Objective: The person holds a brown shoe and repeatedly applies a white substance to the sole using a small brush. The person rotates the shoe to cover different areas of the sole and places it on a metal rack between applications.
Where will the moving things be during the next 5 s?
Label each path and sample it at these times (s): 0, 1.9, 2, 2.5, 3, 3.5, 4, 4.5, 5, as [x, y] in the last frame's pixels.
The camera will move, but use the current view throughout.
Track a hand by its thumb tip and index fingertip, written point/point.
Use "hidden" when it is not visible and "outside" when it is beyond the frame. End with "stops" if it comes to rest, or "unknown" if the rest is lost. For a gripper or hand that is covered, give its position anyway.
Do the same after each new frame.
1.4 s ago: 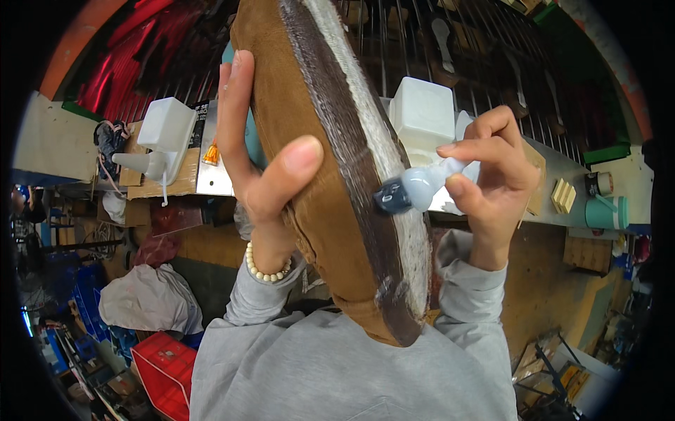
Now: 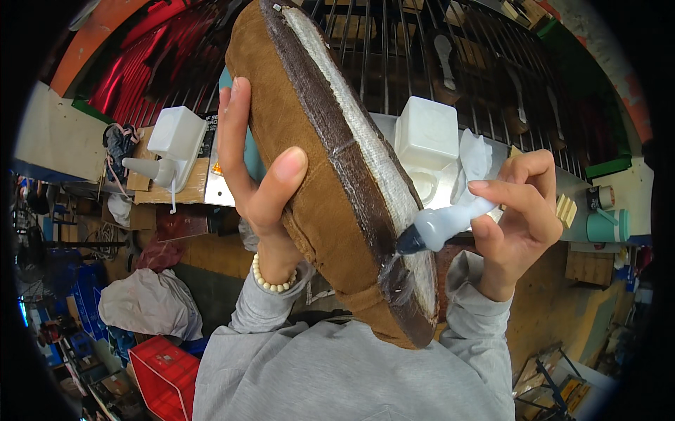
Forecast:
brown suede shoe: [329, 174] [332, 202] [327, 201] [191, 210] [315, 192] [328, 207] [337, 213] [349, 222] [367, 241]
white glue brush with dark bristles: [448, 221] [446, 299] [444, 302] [446, 193] [418, 255] [399, 186] [432, 261] [406, 240] [414, 242]
left hand: [349, 172]/[298, 151] [322, 161]/[271, 120] [300, 153]/[243, 110] [245, 216]/[222, 146] [307, 158]/[253, 130] [338, 175]/[262, 140] [351, 180]/[278, 127] [387, 249]/[357, 169] [390, 301]/[390, 234]
right hand: [441, 230]/[475, 181] [442, 288]/[458, 239] [445, 292]/[456, 249] [453, 201]/[463, 198] [418, 258]/[430, 220] [405, 210]/[423, 170] [413, 260]/[432, 206] [392, 232]/[403, 172] [416, 229]/[410, 173]

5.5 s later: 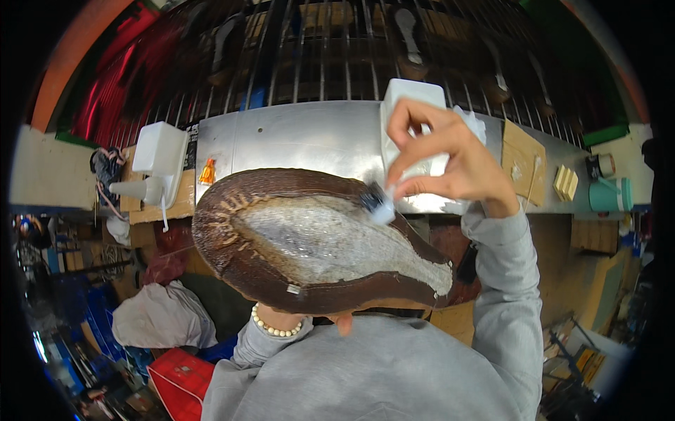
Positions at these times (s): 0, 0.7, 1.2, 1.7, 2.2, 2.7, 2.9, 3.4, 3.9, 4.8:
brown suede shoe: [314, 242] [314, 233] [279, 231] [214, 222] [226, 212] [251, 117] [263, 123] [317, 148] [343, 169] [279, 197]
white glue brush with dark bristles: [386, 198] [387, 223] [504, 109] [477, 102] [573, 168] [444, 251] [394, 256] [347, 77] outside [435, 175]
white sole filler pad: [472, 124] [472, 124] [472, 124] [472, 124] [527, 163] [420, 251] [381, 266] [342, 193] [358, 165] [265, 171]
left hand: [334, 276]/[322, 228] [322, 297]/[322, 263] [181, 237]/[255, 133] [162, 210]/[212, 139] [186, 199]/[238, 145] [164, 133]/[190, 91] [178, 133]/[209, 87] [228, 141]/[290, 92] [252, 147]/[316, 114] [265, 172]/[309, 161]
right hand: [399, 200]/[399, 178] [408, 212]/[391, 192] [494, 127]/[496, 123] [469, 122]/[477, 126] [521, 162]/[525, 156] [434, 261]/[437, 221] [382, 248]/[376, 235] [324, 139]/[353, 90] [346, 74]/outside [447, 185]/[450, 174]

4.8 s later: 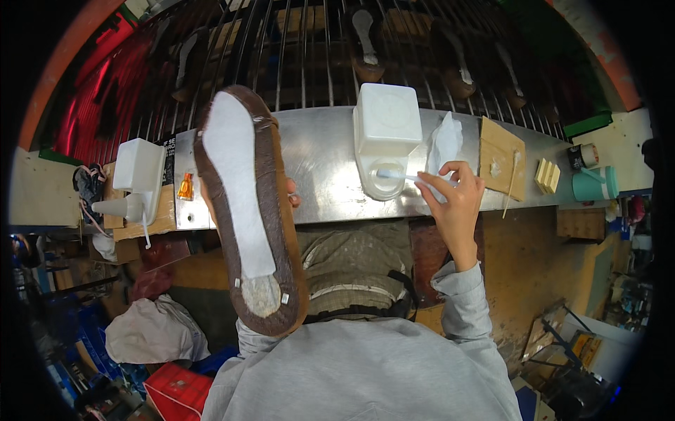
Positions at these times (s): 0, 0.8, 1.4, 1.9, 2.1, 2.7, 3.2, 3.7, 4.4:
brown suede shoe: [251, 210] [295, 196] [284, 196] [262, 186] [259, 185] [219, 208] [230, 184] [251, 85] [259, 21]
white glue brush with dark bristles: [409, 178] [352, 151] [365, 180] [355, 257] [422, 147] [331, 151] [424, 130] [487, 165] [468, 164]
white sole filler pad: [237, 184] [309, 183] [300, 182] [267, 159] [255, 163] [242, 226] [234, 185] [247, 65] [263, 8]
left hand: [236, 186]/[279, 173] [233, 203]/[248, 179] [205, 207]/[237, 176] [211, 166]/[239, 140] [231, 176]/[247, 151] [249, 208]/[258, 179] [231, 192]/[238, 164] [244, 77]/[264, 69] [233, 38]/[263, 28]
right hand: [422, 187]/[424, 176] [389, 165]/[393, 124] [402, 165]/[406, 120] [378, 237]/[375, 213] [421, 171]/[429, 149] [349, 180]/[365, 134] [430, 160]/[437, 143] [487, 180]/[480, 183] [475, 180]/[473, 184]

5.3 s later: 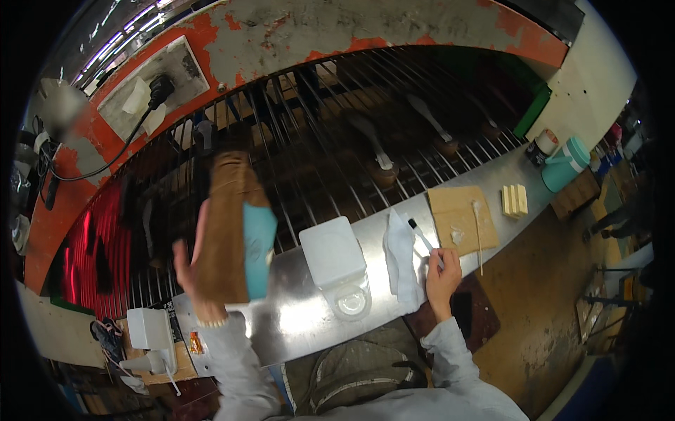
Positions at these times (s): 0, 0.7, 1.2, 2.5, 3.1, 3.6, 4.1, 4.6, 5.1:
white glue brush with dark bristles: [423, 238] [373, 297] [381, 297] [385, 321] [374, 293] [378, 300] [310, 387] [279, 352] [272, 291]
brown suede shoe: [234, 232] [213, 384] [208, 401] [258, 384] [216, 414] [224, 387] [236, 370] [267, 361] [283, 373]
left hand: [187, 240]/[217, 207] [189, 386]/[219, 344] [165, 388]/[209, 358] [206, 371]/[236, 333] [181, 405]/[216, 354] [205, 403]/[209, 349] outside/[254, 347] outside/[267, 361] outside/[295, 381]
right hand: [436, 252]/[436, 253] [385, 298]/[384, 289] [394, 297]/[399, 292] [384, 329]/[382, 319] [384, 296]/[388, 287] [393, 296]/[399, 293] [321, 390]/[312, 362] [297, 363]/[290, 340] [305, 323]/[314, 292]

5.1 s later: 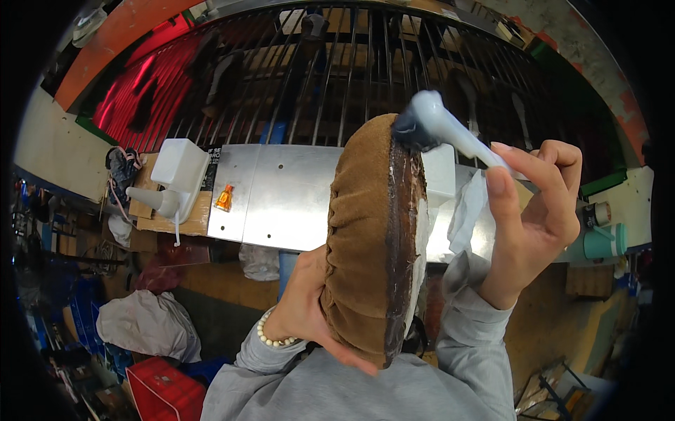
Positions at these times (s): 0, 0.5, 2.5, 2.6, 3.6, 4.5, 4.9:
white glue brush with dark bristles: [459, 135] [452, 269] [418, 271] [415, 258] [441, 305] [375, 299] [366, 296]
brown suede shoe: [374, 242] [374, 233] [320, 244] [323, 238] [324, 256] [335, 313] [343, 325]
left hand: [366, 368]/[378, 259] [370, 369]/[371, 239] [244, 254]/[291, 195] [244, 256]/[291, 196] [244, 221]/[295, 185] [318, 240]/[374, 252] [348, 253]/[379, 255]
right hand: [476, 178]/[498, 154] [442, 263]/[472, 207] [427, 278]/[443, 239] [426, 272]/[442, 232] [441, 300]/[447, 256] [383, 293]/[367, 247] [381, 280]/[371, 241]

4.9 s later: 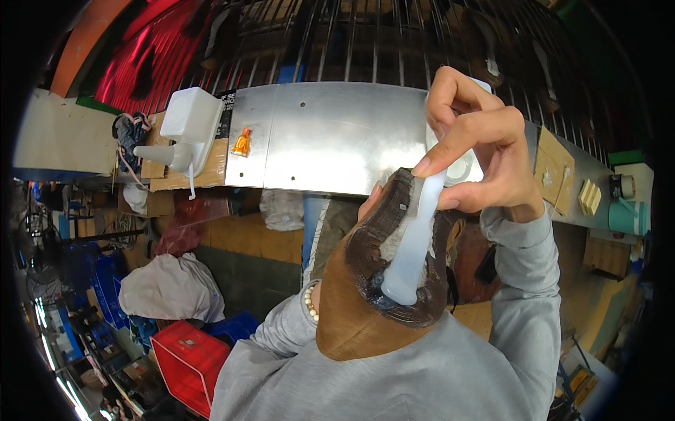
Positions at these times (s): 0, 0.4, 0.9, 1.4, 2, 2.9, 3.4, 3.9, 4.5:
white glue brush with dark bristles: [417, 237] [430, 249] [418, 250] [469, 171] [475, 173] [496, 167] [580, 71] [530, 208] [574, 77]
brown suede shoe: [380, 274] [388, 276] [412, 280] [391, 266] [148, 101] [375, 121] [420, 146] [417, 150] [437, 152]
left hand: [385, 191]/[420, 193] [349, 227]/[405, 215] [305, 274]/[383, 220] [254, 297]/[328, 172] [134, 286]/[135, 65] [371, 202]/[315, 116] [406, 231]/[413, 165] [409, 228]/[415, 172] [411, 235]/[429, 200]
right hand: [433, 217]/[422, 170] [443, 241]/[425, 187] [437, 219]/[421, 180] [487, 174]/[485, 150] [487, 183]/[493, 174] [486, 187]/[545, 130] [580, 110]/[598, 86] [535, 213]/[559, 139] [582, 112]/[585, 77]

